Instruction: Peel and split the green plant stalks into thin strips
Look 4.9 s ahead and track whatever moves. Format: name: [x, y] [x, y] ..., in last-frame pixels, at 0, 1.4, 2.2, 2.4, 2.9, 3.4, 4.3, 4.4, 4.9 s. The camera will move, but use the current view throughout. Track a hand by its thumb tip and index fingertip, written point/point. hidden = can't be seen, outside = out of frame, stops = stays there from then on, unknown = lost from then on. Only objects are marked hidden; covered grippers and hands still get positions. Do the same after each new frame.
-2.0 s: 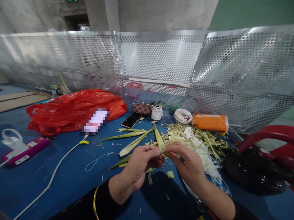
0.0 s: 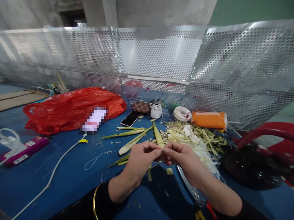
small cross-shaped piece of pale green stalk strips: [150, 172] [150, 172] [153, 167] [154, 166] [131, 150] [133, 146] [138, 155] [137, 154] [136, 155]
thin white thread: [160, 160] outside [171, 184] [171, 182] hidden hidden hidden hidden hidden
left hand: [164, 150]/[163, 150] outside [149, 171]/[152, 171] [150, 168]/[151, 169] [123, 153]/[129, 148] [129, 146]/[133, 146] [136, 154]/[141, 151] [136, 152]/[141, 151] [134, 150]/[138, 156]
right hand: [163, 148]/[164, 155] outside [170, 179]/[172, 186] [172, 177]/[174, 185] [144, 153]/[142, 160] [144, 153]/[138, 152] [137, 149]/[136, 156] stops

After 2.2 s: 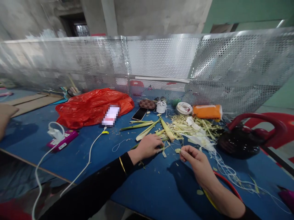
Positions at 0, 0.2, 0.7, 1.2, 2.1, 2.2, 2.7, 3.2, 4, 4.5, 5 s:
small cross-shaped piece of pale green stalk strips: [164, 148] [166, 146] [151, 131] [150, 131] [154, 137] [153, 137] [152, 138] [149, 136] [152, 137] stops
left hand: [162, 149]/[164, 150] [163, 146]/[164, 147] [148, 131]/[149, 129] [148, 129]/[151, 129] [153, 135]/[156, 134] [153, 134]/[156, 134] [151, 132]/[154, 137] [150, 131]/[153, 138] [153, 134]/[155, 139] [154, 138]/[152, 136] [153, 137]/[150, 137]
right hand: [179, 149]/[181, 155] [181, 148]/[182, 154] [164, 128]/[163, 132] [161, 131]/[158, 129] [154, 131]/[154, 136] [154, 132]/[153, 136] [153, 133]/[153, 136] [150, 138]/[146, 138] [152, 133]/[155, 137] [153, 132]/[155, 135] [153, 133]/[155, 131]

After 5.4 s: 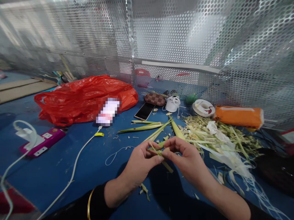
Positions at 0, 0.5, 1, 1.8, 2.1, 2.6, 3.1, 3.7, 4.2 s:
small cross-shaped piece of pale green stalk strips: [160, 153] [160, 152] [159, 152] [161, 149] [161, 151] [160, 152] [160, 151] [157, 149] [154, 147]
left hand: [167, 158]/[161, 150] [160, 147]/[157, 154] [158, 146]/[154, 152] [167, 154]/[163, 155] [167, 155]/[161, 154] [165, 155]/[161, 154] [164, 154]/[160, 153] [157, 147]/[156, 150] [152, 141]/[149, 141]
right hand: [164, 151]/[164, 148] [164, 148]/[166, 145] [166, 148]/[166, 146] [166, 146]/[168, 144] [164, 148]/[166, 147] [164, 149]/[165, 149] [164, 148]/[165, 148] [165, 145]/[165, 142] [159, 150]/[161, 161]

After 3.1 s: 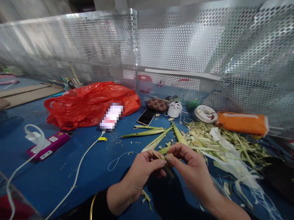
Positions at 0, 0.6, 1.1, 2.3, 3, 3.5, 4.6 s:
small cross-shaped piece of pale green stalk strips: [164, 158] [160, 156] [158, 153] [162, 156] [165, 159] [160, 156] hidden
left hand: [167, 160]/[163, 160] [161, 153]/[159, 156] [155, 146]/[153, 147] [166, 158]/[164, 159] [169, 159]/[167, 163] [161, 155]/[162, 160] unknown
right hand: [168, 155]/[168, 155] [168, 151]/[168, 148] [163, 156]/[165, 168] [168, 155]/[168, 163] [169, 156]/[168, 163] [168, 153]/[167, 147] [151, 137]/[153, 138]

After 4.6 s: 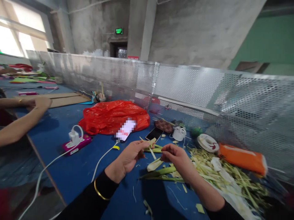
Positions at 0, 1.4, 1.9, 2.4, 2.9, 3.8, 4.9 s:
small cross-shaped piece of pale green stalk strips: hidden [170, 162] [168, 162] [175, 172] [168, 158] [169, 158] [168, 161]
right hand: [161, 150]/[162, 152] [177, 159]/[177, 163] [178, 159]/[176, 165] [174, 163]/[176, 169] [172, 162]/[171, 167] [175, 160]/[173, 165] [174, 161]/[173, 167]

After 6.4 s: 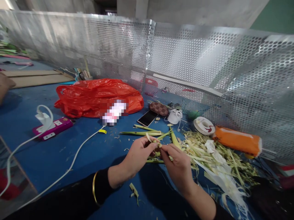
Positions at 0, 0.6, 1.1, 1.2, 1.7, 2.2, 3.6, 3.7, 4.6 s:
small cross-shaped piece of pale green stalk strips: [157, 145] [157, 147] [156, 147] [156, 148] [155, 153] [158, 153] [163, 156] [162, 155] [152, 149]
left hand: [160, 143]/[160, 145] [160, 144]/[157, 145] [160, 146]/[156, 145] [160, 148]/[156, 147] [164, 156]/[163, 161] [163, 159]/[162, 158] [161, 158]/[167, 156] [162, 159]/[166, 156] [160, 144]/[155, 147]
right hand: [162, 149]/[157, 152] [161, 149]/[159, 152] [161, 152]/[157, 157] [160, 153]/[156, 158] [164, 150]/[161, 154] [165, 149]/[162, 152] [162, 145]/[166, 152] [161, 145]/[165, 152] [160, 153]/[162, 162]

